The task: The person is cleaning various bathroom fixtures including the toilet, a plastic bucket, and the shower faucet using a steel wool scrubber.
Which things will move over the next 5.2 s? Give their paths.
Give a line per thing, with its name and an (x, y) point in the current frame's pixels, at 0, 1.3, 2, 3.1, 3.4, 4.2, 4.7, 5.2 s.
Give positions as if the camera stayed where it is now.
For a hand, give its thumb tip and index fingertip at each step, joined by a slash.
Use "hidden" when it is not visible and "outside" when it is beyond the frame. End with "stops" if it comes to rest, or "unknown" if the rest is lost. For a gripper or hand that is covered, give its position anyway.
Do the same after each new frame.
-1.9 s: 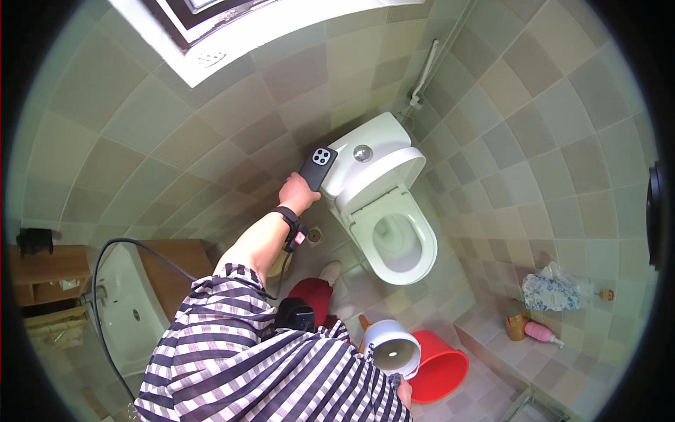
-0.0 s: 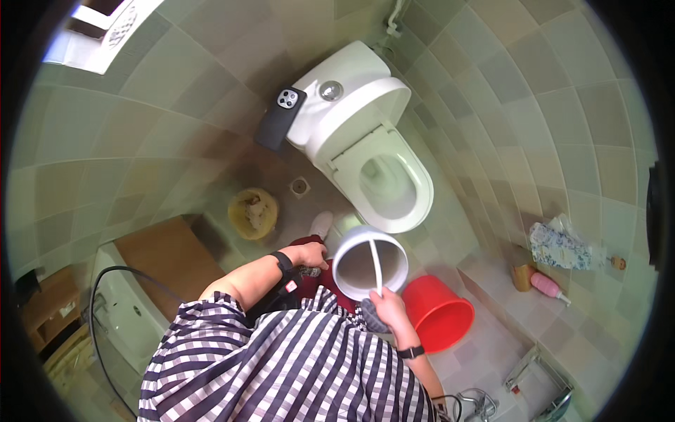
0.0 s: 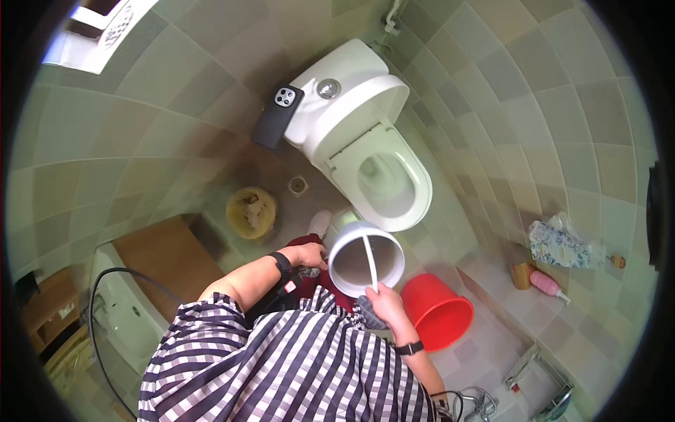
white plastic bucket: (366, 261) (345, 212) (345, 212) (379, 206) (377, 216) (162, 352) (138, 368) (124, 351)
steel wool scrubber: (309, 271) (333, 253) (359, 250) (352, 262) (337, 268) (202, 391) (171, 393) (146, 367)
dark checked cloth: (370, 312) (367, 251) (381, 242) (403, 253) (376, 292) (273, 322) (153, 335) (147, 342)
left hand: (326, 269)/(325, 259) (344, 227)/(339, 235) (375, 229)/(365, 232) (371, 238)/(363, 236) (355, 246)/(338, 239) (179, 381)/(183, 371) (153, 386)/(158, 382) (130, 362)/(139, 360)
right hand: (368, 289)/(371, 289) (361, 231)/(364, 230) (382, 221)/(384, 218) (383, 249)/(386, 248) (374, 271)/(379, 267) (269, 290)/(265, 286) (161, 321)/(152, 316) (130, 328)/(129, 323)

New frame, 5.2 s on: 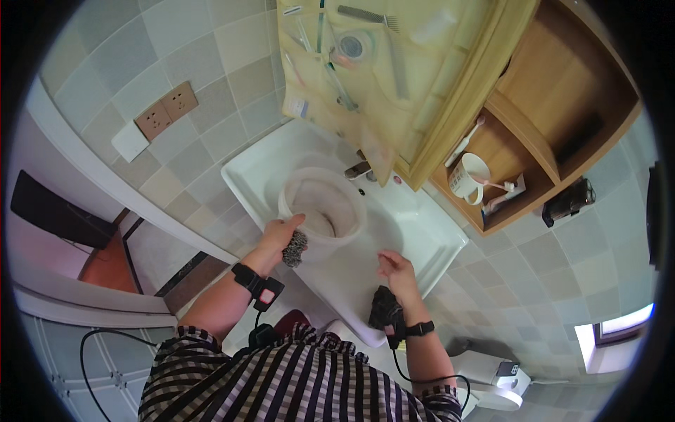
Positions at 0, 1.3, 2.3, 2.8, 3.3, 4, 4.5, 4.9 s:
white plastic bucket: (322, 211) (327, 198) (331, 197) (325, 194) (322, 192) (326, 196) (320, 189) (313, 190)
steel wool scrubber: (294, 248) (296, 230) (289, 211) (289, 214) (288, 212) (296, 214) (352, 218) (336, 217)
left hand: (302, 216)/(299, 231) (311, 203)/(305, 218) (312, 187)/(297, 192) (306, 192)/(292, 191) (308, 191)/(293, 188) (316, 197)/(301, 191) (310, 192)/(296, 186) (318, 202)/(308, 192)
right hand: (381, 259)/(379, 252) (388, 169)/(382, 172) (355, 221)/(349, 227) (387, 199)/(400, 185) (385, 178)/(385, 179) (289, 217)/(311, 204) (352, 223)/(357, 210) (336, 228)/(331, 222)

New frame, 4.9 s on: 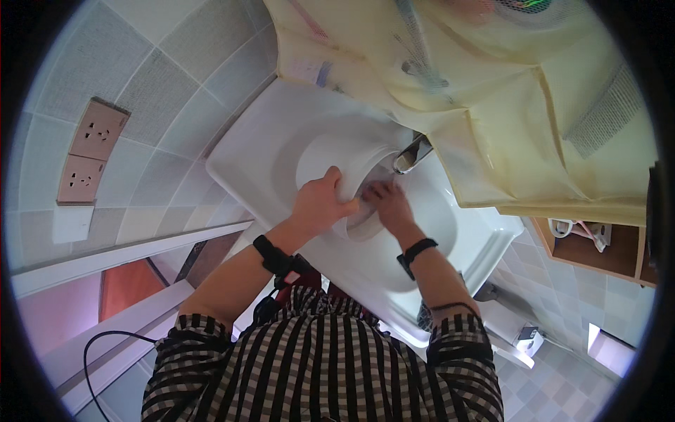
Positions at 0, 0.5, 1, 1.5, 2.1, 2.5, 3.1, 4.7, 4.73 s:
white plastic bucket: (346, 181) (349, 181) (357, 178) (356, 177) (353, 173) (359, 178) (358, 177) (353, 167) (355, 167)
steel wool scrubber: (372, 192) (373, 195) (365, 193) (353, 213) (353, 199) (385, 179) (384, 188) (341, 205) (343, 207)
left hand: (357, 200)/(338, 184) (358, 202)/(341, 185) (355, 192)/(339, 174) (342, 200)/(329, 165) (337, 221)/(318, 198) (343, 192)/(326, 186) (359, 195)/(339, 181) (340, 215)/(323, 197) (338, 210)/(321, 194)
right hand: (374, 208)/(365, 199) (382, 207)/(373, 198) (365, 200)/(356, 192) (358, 217)/(350, 204) (360, 209)/(351, 194) (385, 195)/(379, 183) (385, 204)/(378, 191) (345, 213)/(343, 197) (342, 214)/(339, 198)

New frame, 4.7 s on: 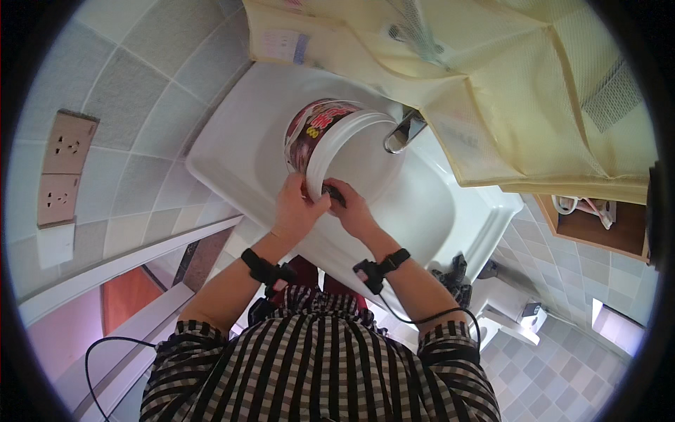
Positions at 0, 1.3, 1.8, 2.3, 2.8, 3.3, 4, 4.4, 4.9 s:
white plastic bucket: (343, 151) (348, 162) (345, 171) (350, 173) (356, 165) (358, 162) (348, 161) (345, 165) (347, 157)
steel wool scrubber: (334, 194) (361, 154) (385, 151) (387, 155) (354, 201) (343, 197) (345, 203) (379, 172) (364, 157)
left hand: (328, 198)/(309, 182) (337, 185)/(320, 168) (340, 193)/(324, 175) (345, 196)/(328, 176) (330, 187)/(307, 168) (337, 198)/(321, 189) (341, 172)/(326, 157) (344, 173)/(333, 154) (341, 173)/(325, 154)
right hand: (333, 202)/(329, 184) (362, 171)/(355, 158) (397, 173)/(390, 160) (393, 173)/(389, 160) (358, 216)/(348, 207) (349, 211)/(341, 198) (344, 209)/(335, 198) (381, 186)/(378, 178) (331, 198)/(326, 193)

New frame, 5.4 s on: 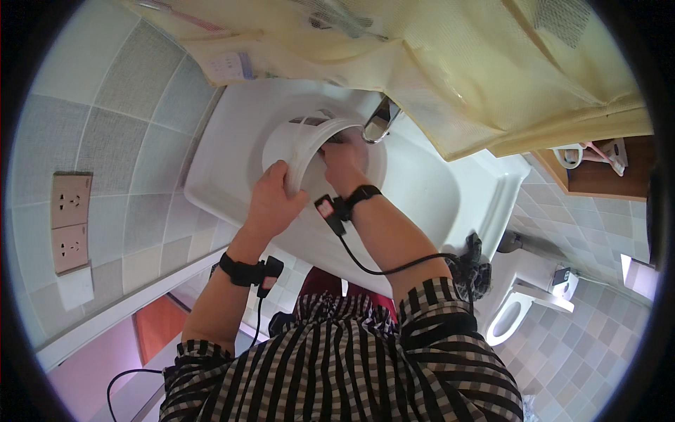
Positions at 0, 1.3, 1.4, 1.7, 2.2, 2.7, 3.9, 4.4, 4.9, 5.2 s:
white plastic bucket: (325, 160) (309, 164) (308, 164) (297, 166) (267, 157) (236, 157) (249, 170) (247, 176) (261, 173) (294, 165)
steel wool scrubber: (333, 141) (401, 223) (404, 226) (404, 236) (391, 229) (370, 197) (398, 207) (416, 171) (393, 160) (393, 203)
left hand: (300, 191)/(285, 179) (330, 184)/(309, 171) (332, 183)/(310, 170) (330, 178)/(306, 160) (312, 184)/(287, 161) (284, 199)/(257, 178) (258, 192)/(231, 188) (252, 205)/(228, 197) (251, 201)/(228, 195) (279, 188)/(255, 185)
right hand: (327, 144)/(331, 136) (396, 223)/(402, 210) (400, 227)/(405, 215) (403, 240)/(410, 225) (386, 227)/(390, 215) (362, 186)/(367, 164) (391, 205)/(400, 188) (415, 171)/(423, 156) (399, 158)/(405, 145) (403, 196)/(402, 191)

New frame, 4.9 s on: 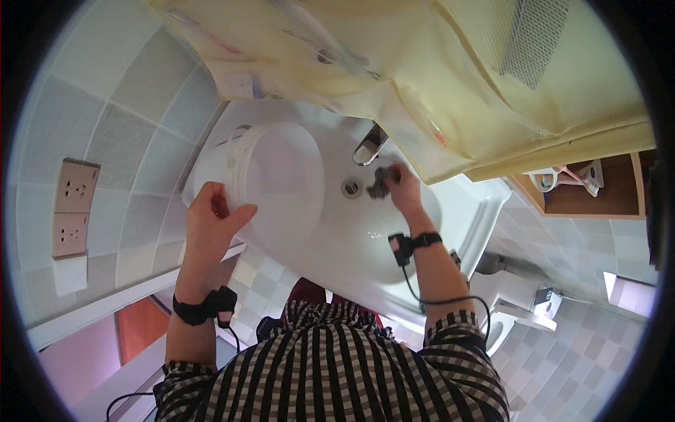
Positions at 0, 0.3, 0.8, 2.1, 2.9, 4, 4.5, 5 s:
white plastic bucket: (264, 184) (293, 179) (333, 183) (353, 188) (353, 188) hidden hidden hidden
steel wool scrubber: (382, 181) (379, 221) (387, 232) (390, 257) (420, 336) outside outside outside
left hand: (249, 209)/(228, 201) (276, 199)/(253, 194) (302, 196)/(287, 198) (307, 199)/(301, 201) (315, 242)/(317, 232) (436, 377)/(441, 376) (462, 395)/(465, 394) outside
right hand: (387, 180)/(394, 167) (388, 215)/(388, 210) (398, 229)/(399, 223) (393, 254)/(398, 242) (423, 340)/(432, 318) outside outside outside

